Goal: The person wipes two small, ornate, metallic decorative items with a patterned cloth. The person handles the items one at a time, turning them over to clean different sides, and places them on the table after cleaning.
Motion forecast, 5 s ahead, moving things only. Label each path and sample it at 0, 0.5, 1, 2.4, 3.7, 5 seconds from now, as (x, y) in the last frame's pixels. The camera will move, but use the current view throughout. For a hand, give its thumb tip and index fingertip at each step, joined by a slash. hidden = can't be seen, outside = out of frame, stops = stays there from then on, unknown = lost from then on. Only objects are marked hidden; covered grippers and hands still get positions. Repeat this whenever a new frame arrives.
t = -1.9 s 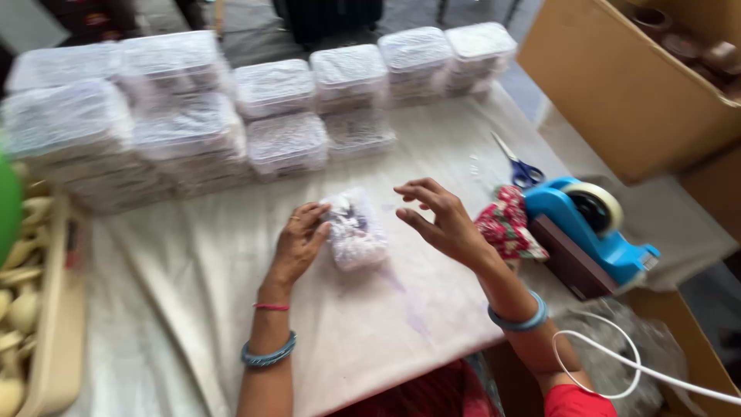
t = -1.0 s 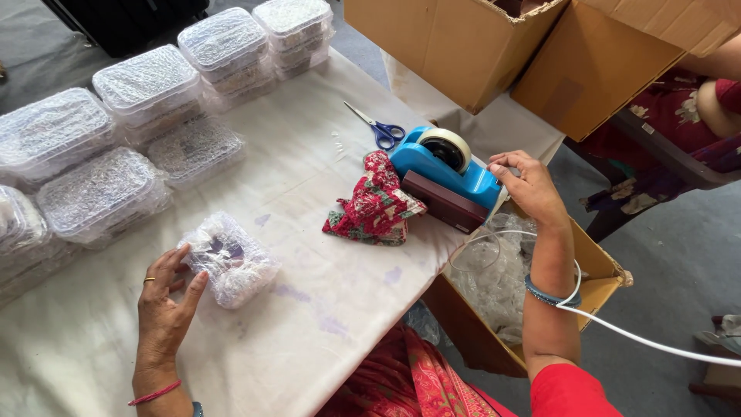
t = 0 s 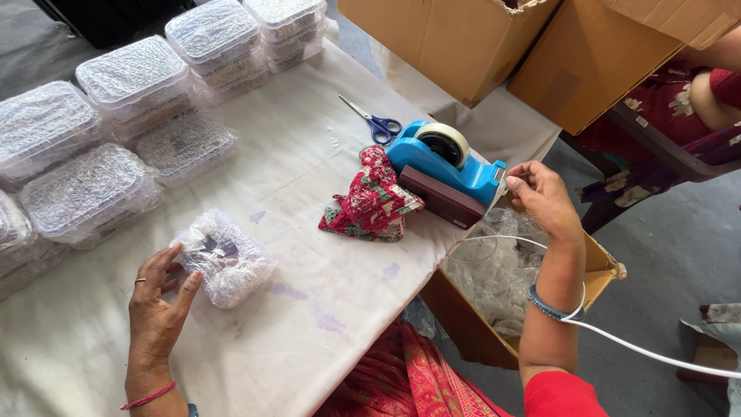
bubble-wrapped plastic box: (222, 258) (222, 258) (226, 252) (225, 247) (205, 243) (220, 244)
left hand: (202, 274)/(181, 244) (198, 270)/(178, 239) (209, 262)/(188, 236) (208, 253)/(188, 225) (184, 252)/(167, 229) (130, 253)/(144, 233)
right hand: (510, 178)/(510, 176) (529, 175)/(532, 171) (289, 236)/(291, 229) (259, 166)/(271, 170) (249, 231)/(244, 233) (248, 215)/(250, 195)

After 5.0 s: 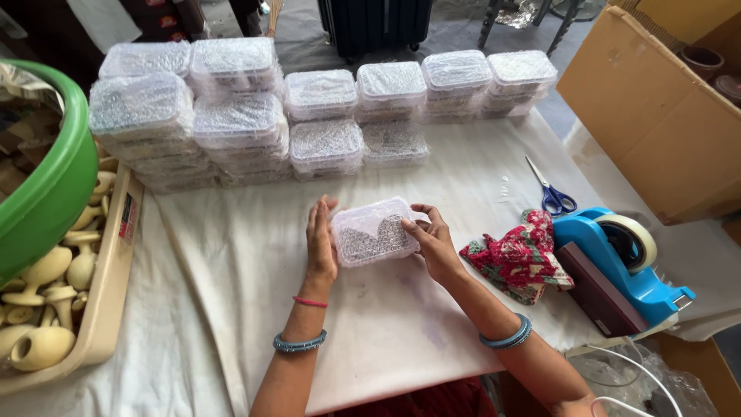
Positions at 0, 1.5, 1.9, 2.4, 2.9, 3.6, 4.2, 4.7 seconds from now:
bubble-wrapped plastic box: (375, 232) (389, 217) (399, 210) (460, 146) (465, 137) (452, 139) stops
left hand: (319, 206)/(328, 197) (356, 215)/(363, 213) (347, 211)/(365, 214) (361, 220)/(374, 221) (366, 224)/(377, 223) stops
right hand: (406, 222)/(411, 207) (419, 216)/(413, 222) (432, 210)/(425, 216) (492, 154)/(488, 163) (494, 137)/(494, 149) (480, 137)/(482, 155) (449, 168)/(446, 126) (449, 157)/(434, 132)

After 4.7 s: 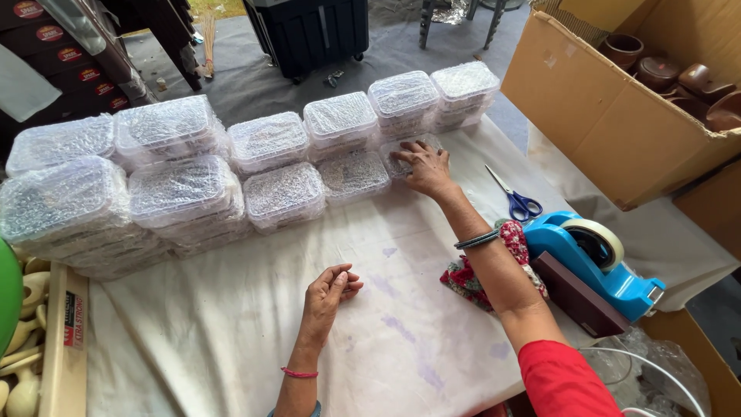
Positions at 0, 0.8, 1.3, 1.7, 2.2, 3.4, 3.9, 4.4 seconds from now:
red and green floral cloth: (480, 269) (480, 269) (503, 244) (462, 253) (407, 228) (383, 230) (378, 232) (375, 235)
right hand: (411, 178)/(392, 155) (433, 253)/(428, 224) (488, 274)/(465, 250) (453, 262)/(452, 232) (413, 236)/(402, 213) (383, 245)/(374, 224) (377, 249)/(368, 228) (369, 251)/(370, 226)

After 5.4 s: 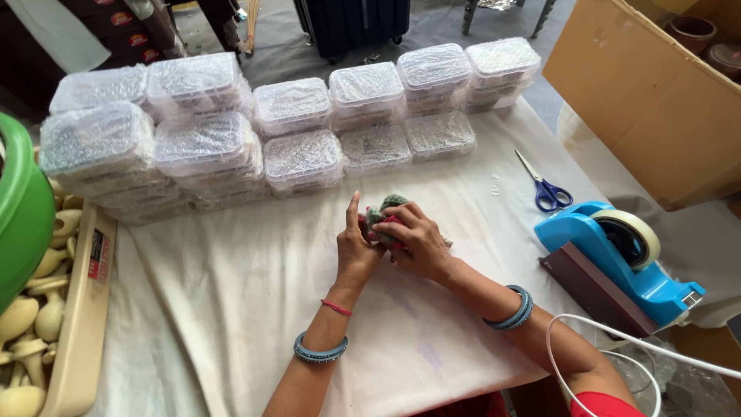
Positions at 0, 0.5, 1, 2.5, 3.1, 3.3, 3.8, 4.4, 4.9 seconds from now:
red and green floral cloth: (388, 222) (398, 215) (389, 229) (381, 230) (392, 224) (377, 235) (383, 225) (396, 220) (394, 220)
carved paisley wooden stamp block: (365, 226) (364, 216) (374, 236) hidden (378, 239) (367, 221) (373, 226) (379, 232) (381, 236)
left hand: (390, 235)/(355, 193) (346, 213)/(365, 201) (360, 217)/(381, 215) (358, 219)/(379, 210) (363, 218)/(383, 209) (352, 215)/(373, 206) (348, 216)/(375, 206) (359, 218)/(380, 204) (366, 219)/(384, 204)
right hand: (389, 246)/(378, 224) (401, 222)/(397, 203) (380, 248)/(381, 226) (380, 245)/(377, 228) (393, 236)/(392, 217) (380, 250)/(376, 235) (378, 245)/(378, 214) (393, 234)/(390, 214) (389, 233)/(384, 218)

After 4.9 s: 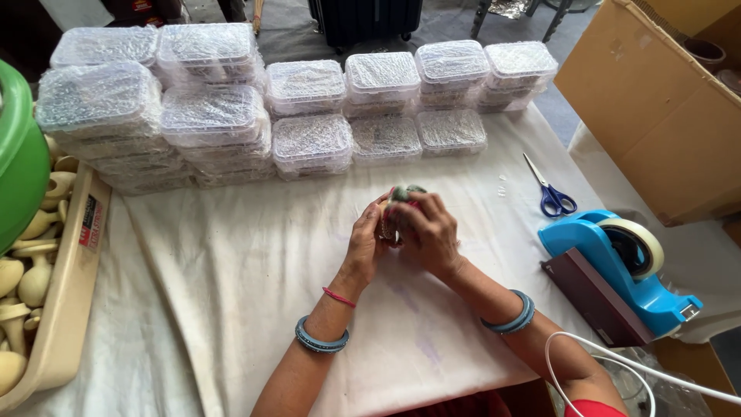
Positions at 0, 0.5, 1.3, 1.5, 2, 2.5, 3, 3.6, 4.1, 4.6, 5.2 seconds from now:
red and green floral cloth: (403, 208) (425, 200) (398, 216) (396, 227) (407, 213) (416, 214) (414, 218) (413, 208) (421, 224) (419, 229) (423, 214)
carved paisley wooden stamp block: (387, 224) (377, 215) (378, 214) (371, 211) (387, 223) (396, 223) (391, 224) (391, 218) (397, 208) (401, 214) (400, 217)
left hand: (374, 205)/(392, 192) (355, 199)/(383, 200) (360, 204)/(388, 202) (351, 202)/(379, 196) (393, 227)/(388, 211) (396, 227)/(392, 207) (396, 228)/(389, 210) (393, 221)/(387, 211) (406, 216)/(400, 199) (399, 214)/(398, 192) (391, 210)/(410, 204)
right hand: (396, 222)/(394, 205) (424, 200)/(420, 182) (401, 226)/(395, 203) (402, 226)/(395, 207) (407, 212)/(406, 197) (413, 212)/(413, 195) (414, 214)/(411, 200) (416, 205)/(415, 190) (418, 200)/(413, 197) (415, 206)/(410, 205) (413, 208)/(418, 198)

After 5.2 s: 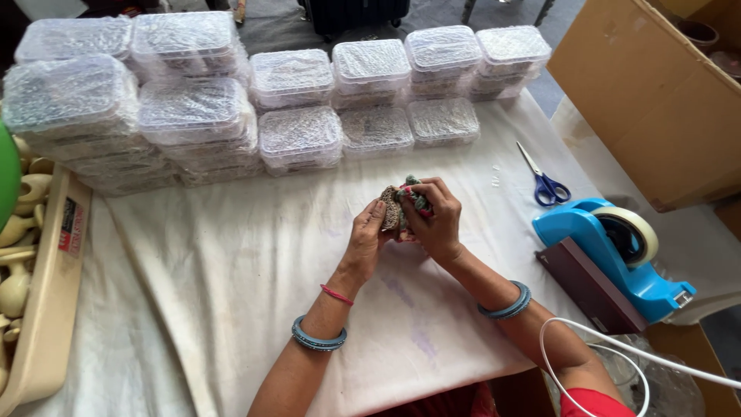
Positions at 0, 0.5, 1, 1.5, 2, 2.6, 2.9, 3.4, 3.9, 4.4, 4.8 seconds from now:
red and green floral cloth: (413, 205) (408, 197) (385, 193) (397, 213) (402, 208) (416, 208) (400, 193) (401, 196) (397, 198) (412, 195) (407, 215)
carved paisley wooden stamp block: (390, 208) (367, 200) (370, 214) (365, 194) (383, 216) (380, 206) (378, 206) (382, 209) (380, 210) (387, 204) (380, 194)
left hand: (381, 202)/(400, 195) (350, 195)/(366, 195) (364, 196)/(381, 186) (366, 197)/(359, 180) (389, 222)/(387, 198) (386, 207)/(387, 197) (358, 199)/(381, 186) (360, 199)/(389, 189) (353, 197)/(389, 188) (368, 202)/(382, 194) (374, 202)/(363, 179)
right hand: (403, 199)/(408, 189) (393, 211)/(395, 188) (377, 227)/(379, 192) (393, 215)/(397, 194) (400, 200)/(397, 189) (416, 187)/(412, 179) (400, 209)/(396, 189) (397, 214)/(395, 196) (389, 219)/(388, 201) (415, 200)/(411, 183) (404, 205)/(400, 190)

